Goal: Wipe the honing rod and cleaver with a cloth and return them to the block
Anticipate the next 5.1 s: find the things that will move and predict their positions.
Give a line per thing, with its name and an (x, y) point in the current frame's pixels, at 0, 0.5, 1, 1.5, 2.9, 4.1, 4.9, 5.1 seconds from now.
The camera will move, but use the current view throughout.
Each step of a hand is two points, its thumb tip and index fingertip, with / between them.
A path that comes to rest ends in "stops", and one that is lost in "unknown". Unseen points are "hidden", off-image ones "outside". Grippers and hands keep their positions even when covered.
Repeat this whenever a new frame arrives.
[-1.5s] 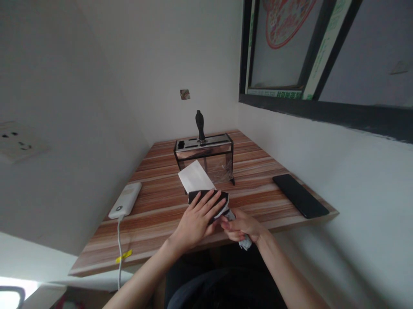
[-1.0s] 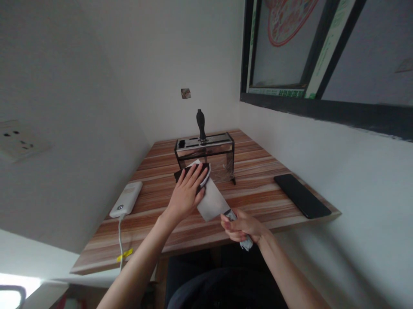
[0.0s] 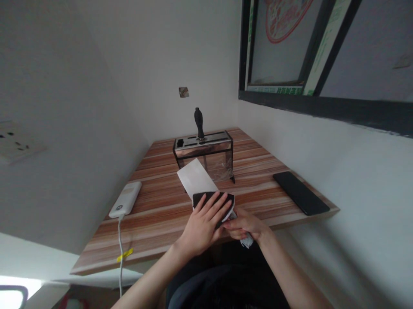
steel cleaver: (206, 188) (206, 188) (213, 198) (208, 196) (211, 196) (205, 189) (219, 203) (209, 196)
folded black and white cloth: (214, 205) (213, 205) (198, 181) (189, 170) (195, 177) (213, 206) (201, 190) (191, 176)
left hand: (223, 223)/(232, 202) (223, 224)/(231, 202) (206, 194)/(212, 176) (201, 182)/(203, 164) (204, 189)/(209, 171) (220, 225)/(230, 204) (210, 203)/(217, 184) (201, 188)/(205, 170)

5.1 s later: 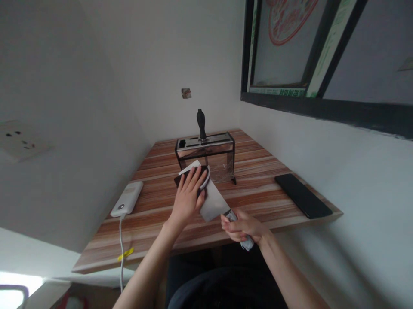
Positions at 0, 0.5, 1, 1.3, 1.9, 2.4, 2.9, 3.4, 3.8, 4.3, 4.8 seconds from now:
steel cleaver: (210, 197) (211, 197) (207, 190) (207, 191) (211, 197) (208, 196) (202, 182) (208, 190) (218, 202) (209, 196) (202, 182)
folded black and white cloth: (192, 177) (202, 191) (213, 207) (214, 208) (194, 178) (187, 168) (207, 198) (214, 207) (200, 185) (188, 168) (206, 199)

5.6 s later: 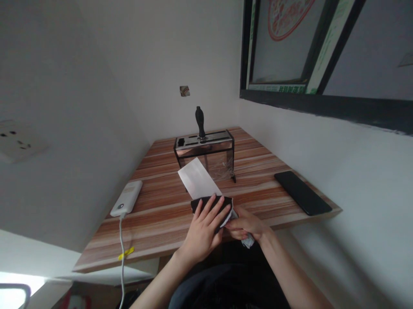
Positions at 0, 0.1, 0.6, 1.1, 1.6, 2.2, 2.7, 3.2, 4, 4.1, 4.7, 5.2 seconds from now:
steel cleaver: (206, 190) (206, 190) (202, 180) (211, 195) (196, 173) (205, 190) (201, 178) (208, 195) (204, 190) (205, 190) (214, 198) (208, 193)
folded black and white cloth: (212, 209) (212, 209) (207, 197) (191, 171) (203, 189) (205, 192) (206, 195) (186, 167) (211, 210) (211, 209) (197, 184) (186, 168)
left hand: (217, 226)/(230, 207) (217, 227)/(230, 207) (217, 213)/(224, 193) (203, 182)/(206, 164) (214, 203)/(219, 183) unknown

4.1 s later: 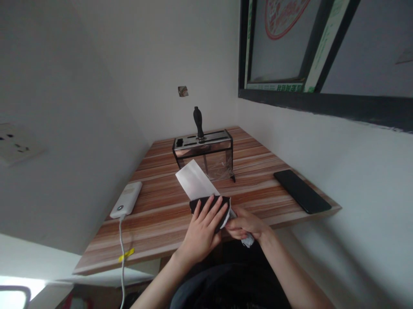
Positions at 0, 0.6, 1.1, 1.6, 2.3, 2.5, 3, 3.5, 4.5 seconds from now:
steel cleaver: (204, 190) (213, 198) (207, 193) (204, 185) (199, 178) (211, 196) (206, 194) (204, 194) (205, 212)
folded black and white cloth: (210, 209) (196, 184) (185, 168) (209, 202) (204, 195) (193, 180) (185, 168) (181, 173) (193, 227)
left hand: (214, 227)/(227, 206) (205, 198)/(210, 178) (195, 180)/(198, 160) (216, 219)/(225, 198) (212, 211)/(221, 191) (202, 194)/(208, 175) (192, 177)/(195, 160) (184, 182)/(184, 163) (188, 212)/(190, 213)
right hand: (225, 228)/(227, 223) (225, 228)/(228, 221) (225, 228)/(228, 221) (225, 226)/(228, 221) (225, 227)/(227, 221) (225, 229)/(228, 222) (224, 228)/(227, 222) (227, 217)/(223, 225) (213, 257)/(213, 258)

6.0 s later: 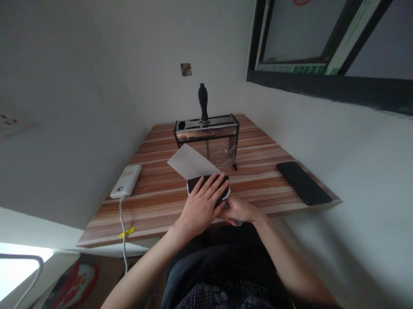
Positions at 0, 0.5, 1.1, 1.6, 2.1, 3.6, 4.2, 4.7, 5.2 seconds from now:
steel cleaver: (200, 170) (208, 179) (208, 177) (203, 172) (200, 167) (198, 167) (195, 165) (205, 176) (206, 177)
folded black and white cloth: (208, 188) (185, 165) (184, 159) (213, 190) (209, 184) (209, 183) (206, 181) (178, 153) (179, 156)
left hand: (224, 202)/(232, 181) (202, 176)/(203, 155) (201, 167)/(200, 148) (226, 205)/(234, 187) (222, 197)/(230, 178) (222, 196)/(230, 178) (218, 193)/(227, 175) (194, 161)/(195, 142) (196, 163)/(195, 143)
right hand: (217, 216)/(217, 212) (211, 217)/(216, 211) (212, 217)/(216, 210) (225, 218)/(226, 220) (218, 217)/(217, 213) (220, 219)/(219, 216) (216, 218)/(215, 213) stops

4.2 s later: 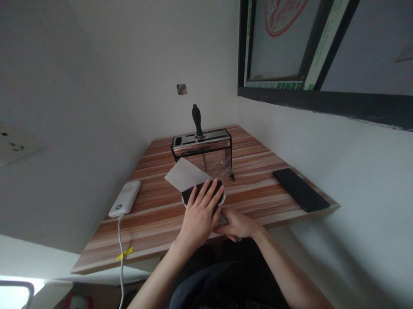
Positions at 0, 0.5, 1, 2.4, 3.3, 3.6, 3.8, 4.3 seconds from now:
steel cleaver: (193, 179) (203, 189) (203, 189) (191, 175) (205, 190) (189, 174) (195, 181) (199, 183)
folded black and white cloth: (203, 194) (175, 169) (176, 171) (200, 191) (178, 174) (195, 190) (205, 199) (210, 201)
left hand: (216, 205)/(224, 187) (191, 175)/(191, 156) (193, 177)/(191, 158) (215, 200)/(218, 181) (195, 180)/(193, 162) (212, 199)/(212, 179) (220, 207)/(222, 186) (224, 213)/(230, 192)
right hand: (216, 231)/(214, 227) (213, 231)/(216, 225) (213, 232)/(216, 225) (215, 231)/(214, 224) (213, 231)/(217, 225) (215, 231)/(215, 224) (224, 232)/(217, 231) (224, 231)/(215, 226)

